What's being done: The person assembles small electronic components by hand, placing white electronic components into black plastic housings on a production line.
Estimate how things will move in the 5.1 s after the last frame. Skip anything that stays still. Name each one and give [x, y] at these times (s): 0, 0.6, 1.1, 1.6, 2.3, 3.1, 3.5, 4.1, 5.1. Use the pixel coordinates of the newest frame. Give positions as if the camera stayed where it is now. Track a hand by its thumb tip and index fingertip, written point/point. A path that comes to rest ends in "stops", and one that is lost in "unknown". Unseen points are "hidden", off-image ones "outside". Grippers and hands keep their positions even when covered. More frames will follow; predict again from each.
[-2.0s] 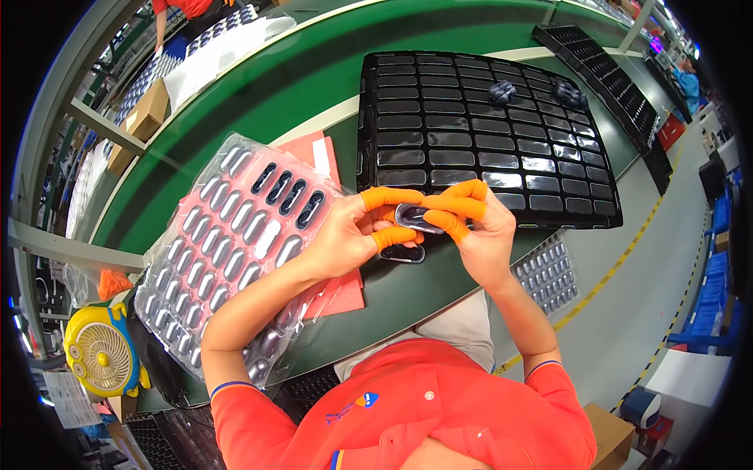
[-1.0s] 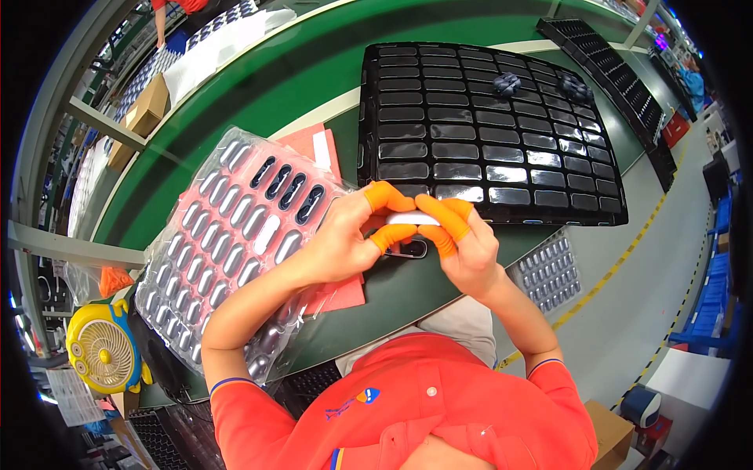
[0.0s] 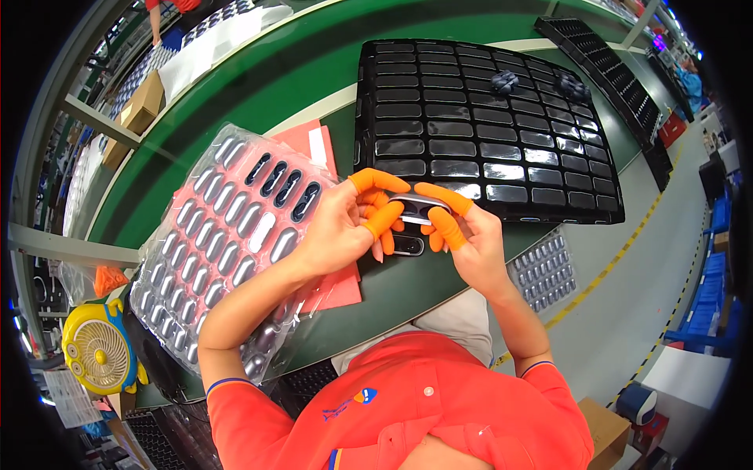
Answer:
dark oval plastic housing: [418, 209] [419, 221] [415, 227] [392, 213] [243, 158] stops
silver-white oval component: [416, 219] [415, 232] [415, 218] [381, 229] hidden hidden hidden hidden hidden
silver-white oval component: [234, 155] [234, 155] [234, 155] [234, 155] [277, 158] [393, 175] [419, 190] [435, 203] [433, 196]
dark oval plastic housing: hidden hidden hidden hidden hidden hidden hidden [483, 147] [455, 194]
dark oval plastic housing: [504, 81] [504, 81] [504, 81] [504, 81] [519, 85] [505, 95] [498, 100] [509, 101] [509, 101]
left hand: [404, 211]/[411, 199] [407, 223]/[405, 210] [395, 225]/[408, 207] [360, 219]/[367, 187] [236, 148]/[228, 141] [385, 178]/[408, 140] [414, 191]/[428, 160] [434, 215]/[449, 181] [433, 214]/[443, 170]
right hand: [433, 211]/[424, 194] [427, 234]/[414, 196] [429, 231]/[422, 203] [407, 229]/[395, 212] [525, 86]/[522, 70] [499, 90]/[511, 80] [499, 79]/[518, 75] [486, 145]/[475, 115] [477, 191]/[482, 168]

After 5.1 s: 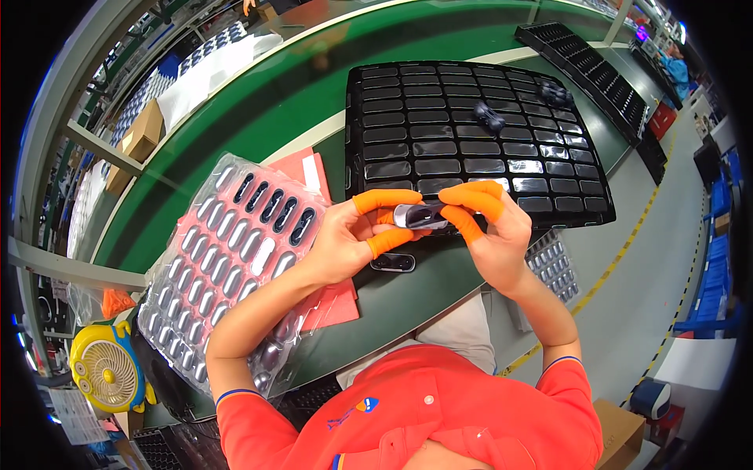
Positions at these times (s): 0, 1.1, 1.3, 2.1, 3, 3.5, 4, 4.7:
silver-white oval component: [412, 217] [407, 231] [417, 225] [420, 235] hidden hidden hidden hidden
dark oval plastic housing: [427, 215] [407, 224] [421, 220] [419, 224] [420, 262] [405, 225] [203, 193] [232, 182]
silver-white oval component: [224, 177] [224, 177] [224, 177] [224, 177] [224, 177] [224, 177] [215, 167] [203, 151]
left hand: [409, 234]/[416, 193] [405, 237]/[411, 208] [412, 232]/[415, 208] [401, 234]/[415, 213] [404, 246]/[408, 228] [395, 244]/[397, 203] [212, 197]/[203, 188] [202, 158]/[194, 146]
right hand: [448, 210]/[449, 189] [442, 231]/[433, 215] [434, 230]/[435, 197] [437, 223]/[433, 206] [422, 239]/[406, 258] [420, 219]/[409, 209] [473, 121]/[479, 110] [482, 127]/[492, 115]

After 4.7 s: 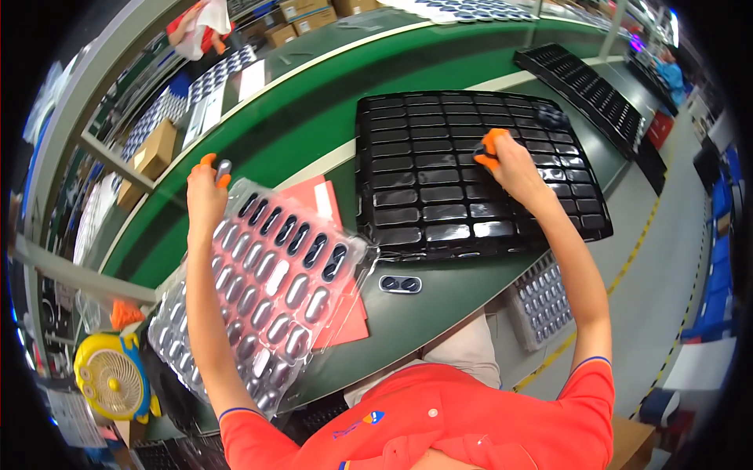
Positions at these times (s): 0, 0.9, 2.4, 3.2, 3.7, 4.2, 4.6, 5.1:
silver-white oval component: [224, 172] [416, 234] [427, 237] [425, 247] [424, 251] [426, 254] [422, 248] [420, 250]
dark oval plastic housing: [484, 153] [444, 239] [461, 217] [431, 245] [428, 250] [429, 252] [427, 255] [426, 259]
left hand: [224, 179]/[217, 167] [410, 222]/[431, 211] [418, 247]/[425, 219] [417, 258]/[424, 228] [416, 262]/[425, 231] [418, 257]/[426, 233] [411, 255]/[416, 237] [412, 256]/[418, 245]
right hand: [483, 157]/[493, 145] [464, 224]/[462, 204] [466, 218]/[465, 192] [446, 246]/[446, 232] [445, 249]/[447, 236] [447, 251]/[447, 237] [433, 256]/[433, 232] [432, 256]/[431, 238]

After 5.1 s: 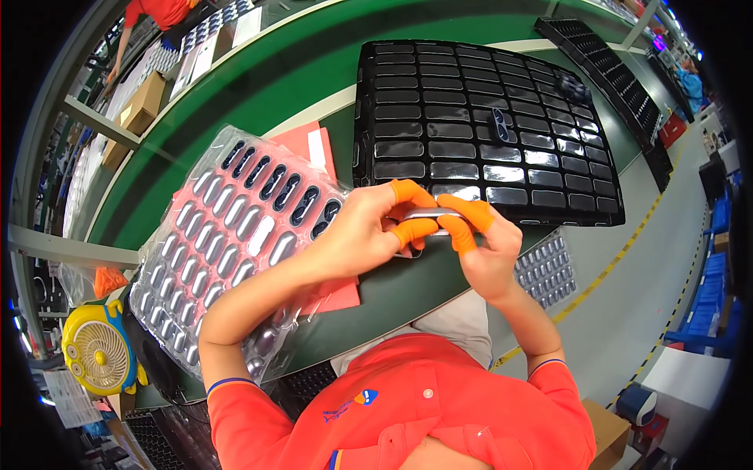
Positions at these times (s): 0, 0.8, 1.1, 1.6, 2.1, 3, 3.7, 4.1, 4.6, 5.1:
dark oval plastic housing: [431, 222] [440, 243] [435, 246] [310, 134] [223, 148] stops
silver-white oval component: [202, 182] [202, 182] [202, 182] [202, 182] [236, 170] [366, 138] [438, 196] [447, 197] [448, 205] [450, 216]
dark oval plastic housing: [500, 125] [500, 125] [500, 125] [500, 125] [500, 125] [503, 136] [472, 175] [470, 179] [462, 201] [460, 209]
left hand: [420, 220]/[428, 206] [419, 229]/[421, 212] [419, 237]/[426, 214] [287, 169]/[278, 137] [188, 174]/[183, 165] [354, 137]/[367, 105] [442, 192]/[457, 169] [446, 203]/[456, 168] [451, 221]/[460, 176] [450, 236]/[460, 198]
right hand: [445, 221]/[446, 199] [440, 222]/[422, 233] [423, 226]/[414, 231] [502, 156]/[510, 133] [520, 147]/[528, 139] [507, 148]/[516, 134] [486, 190]/[486, 171] [484, 197]/[492, 176] [479, 212]/[487, 193] [478, 209]/[486, 185]

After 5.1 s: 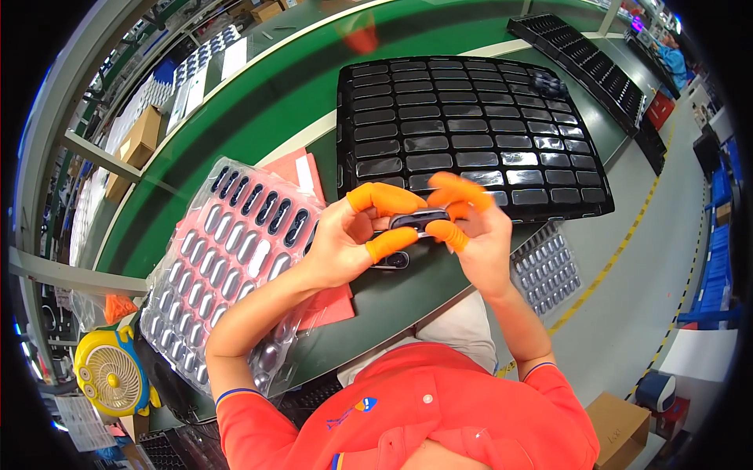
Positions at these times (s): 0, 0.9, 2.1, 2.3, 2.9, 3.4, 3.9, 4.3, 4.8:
silver-white oval component: [418, 227] [416, 246] [438, 241] hidden hidden hidden hidden hidden hidden
dark oval plastic housing: [418, 220] hidden [436, 230] [442, 240] [413, 224] [179, 217] [186, 213] [191, 210] [199, 206]
silver-white oval component: [213, 219] [213, 219] [213, 219] [213, 219] [213, 219] [213, 219] [230, 198] [250, 175] [400, 203]
left hand: [409, 245]/[413, 209] [411, 253]/[415, 237] [420, 250]/[425, 229] [407, 234]/[412, 214] [397, 237]/[398, 198] [188, 224]/[176, 213] [205, 224]/[197, 220] [247, 187]/[244, 159] [415, 210]/[428, 172]
right hand: [436, 218]/[440, 195] [420, 251]/[421, 223] [450, 225]/[432, 206] [454, 219]/[429, 223] [421, 230]/[418, 212] [445, 238]/[445, 211] [498, 148]/[494, 135] [559, 84]/[556, 75] [555, 75]/[556, 68]

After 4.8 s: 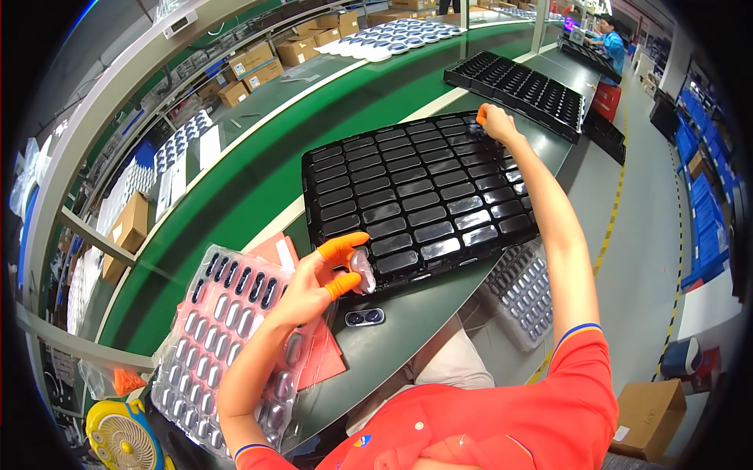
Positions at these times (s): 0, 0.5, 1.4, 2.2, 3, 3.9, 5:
silver-white oval component: [362, 270] [368, 278] [381, 285] [379, 278] [378, 277] [378, 284] [381, 291]
dark oval plastic housing: hidden [402, 172] [387, 256] [376, 268] [405, 251] [372, 278] [367, 286]
bunch of dark oval housings: [479, 126] [403, 174] [401, 193] stops
left hand: [361, 277]/[366, 247] [356, 283]/[364, 259] [365, 294]/[371, 269] [361, 292]/[363, 264] [359, 292]/[361, 261] [360, 296]/[363, 266] [356, 299]/[357, 278]
right hand: [481, 120]/[481, 113] [406, 168]/[400, 157] [396, 236]/[398, 228] [390, 265]/[392, 252] [411, 247]/[411, 232] [387, 279]/[384, 265] [374, 283]/[373, 267]

